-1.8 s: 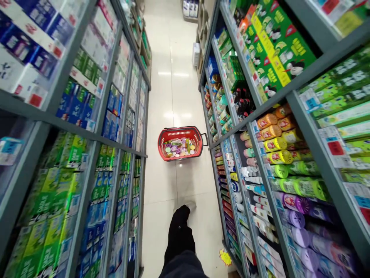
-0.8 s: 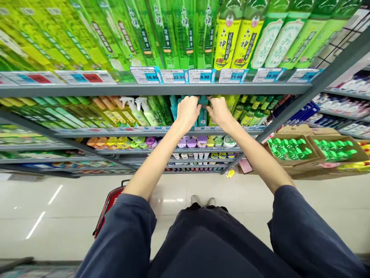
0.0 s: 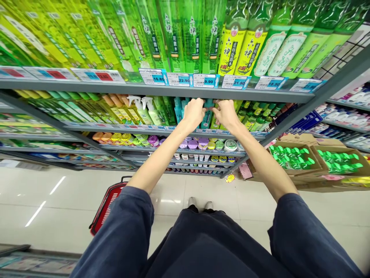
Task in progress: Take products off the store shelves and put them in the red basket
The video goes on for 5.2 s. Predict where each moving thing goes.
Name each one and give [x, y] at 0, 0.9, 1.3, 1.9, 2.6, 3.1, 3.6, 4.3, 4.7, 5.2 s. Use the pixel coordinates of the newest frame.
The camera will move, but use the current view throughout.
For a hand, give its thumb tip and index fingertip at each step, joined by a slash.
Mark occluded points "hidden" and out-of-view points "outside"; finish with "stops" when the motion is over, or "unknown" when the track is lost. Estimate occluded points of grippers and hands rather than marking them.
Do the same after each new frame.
left hand: [205, 109]/[203, 103] [206, 110]/[205, 105] [198, 112]/[199, 108] [196, 127]/[197, 125] [198, 130]/[199, 128] [197, 129]/[200, 131] [191, 115]/[190, 110] [194, 107]/[193, 102] stops
right hand: [206, 106]/[210, 104] [209, 109]/[210, 103] [207, 111]/[212, 102] [206, 123]/[205, 125] [212, 131]/[212, 127] [205, 129]/[205, 130] [198, 115]/[202, 108] [190, 102]/[194, 103] [189, 102]/[193, 101] [189, 101]/[193, 105]

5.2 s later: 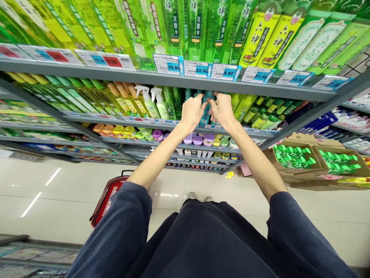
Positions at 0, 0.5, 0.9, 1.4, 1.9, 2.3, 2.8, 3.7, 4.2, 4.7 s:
left hand: [206, 103]/[204, 95] [208, 103]/[205, 96] [193, 98]/[192, 97] [193, 107]/[194, 107] [194, 107]/[196, 107] [191, 103]/[192, 102] [190, 100]/[189, 100] [192, 103]/[191, 106] [194, 105]/[189, 104] [194, 107]/[188, 103]
right hand: [205, 93]/[205, 98] [206, 94]/[208, 97] [208, 102]/[210, 97] [189, 101]/[196, 101] [194, 99]/[197, 100] [193, 99]/[199, 98] [192, 96]/[198, 98] [191, 95]/[199, 98] [192, 92]/[198, 99] unknown

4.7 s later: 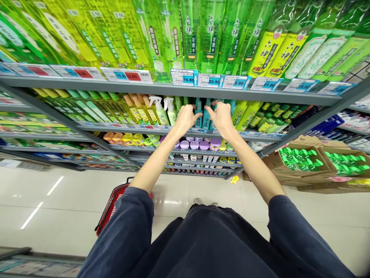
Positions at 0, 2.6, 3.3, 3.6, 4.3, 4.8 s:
yellow spray bottle: hidden hidden [130, 198] [125, 201] outside [108, 215]
left hand: [204, 114]/[197, 110] [133, 268]/[133, 271] [127, 247]/[136, 246] [119, 252]/[128, 252] outside [97, 238]/[113, 211]

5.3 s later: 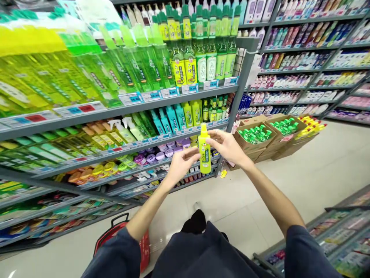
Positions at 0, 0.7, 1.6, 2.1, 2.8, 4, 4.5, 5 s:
yellow spray bottle: [205, 151] [210, 109] [203, 113] stops
left hand: [203, 155]/[202, 149] [213, 103]/[212, 101] [201, 109]/[201, 106] [201, 111]/[202, 105] [200, 109]/[200, 105] [198, 124]/[198, 125] unknown
right hand: [206, 140]/[203, 134] [216, 104]/[210, 101] [205, 105]/[202, 105] [205, 104]/[202, 104] [204, 107]/[203, 103] [211, 110]/[208, 105] [210, 189]/[211, 192] [142, 224]/[147, 225]

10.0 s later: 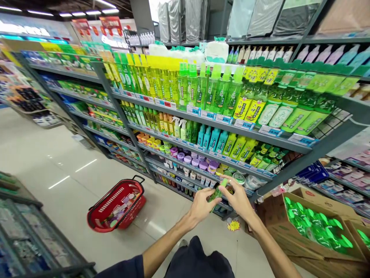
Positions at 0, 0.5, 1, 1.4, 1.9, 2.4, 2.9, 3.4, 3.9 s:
small green spray bottle: [217, 192] [207, 191] [195, 177] [194, 171] [183, 161] [180, 141] [189, 131] [191, 132] [192, 132]
left hand: [221, 199]/[218, 202] [210, 197]/[211, 196] [199, 181]/[200, 177] [198, 175]/[198, 174] [186, 163]/[186, 163] [180, 146]/[184, 145] [188, 127]/[190, 126] [189, 129]/[192, 128] [187, 133]/[191, 131]
right hand: [221, 186]/[221, 187] [208, 188]/[208, 184] [196, 178]/[198, 177] [209, 166]/[206, 165] [192, 196]/[186, 192] [175, 139]/[185, 144] [189, 129]/[193, 131] [191, 131]/[193, 134] [191, 134]/[194, 133]

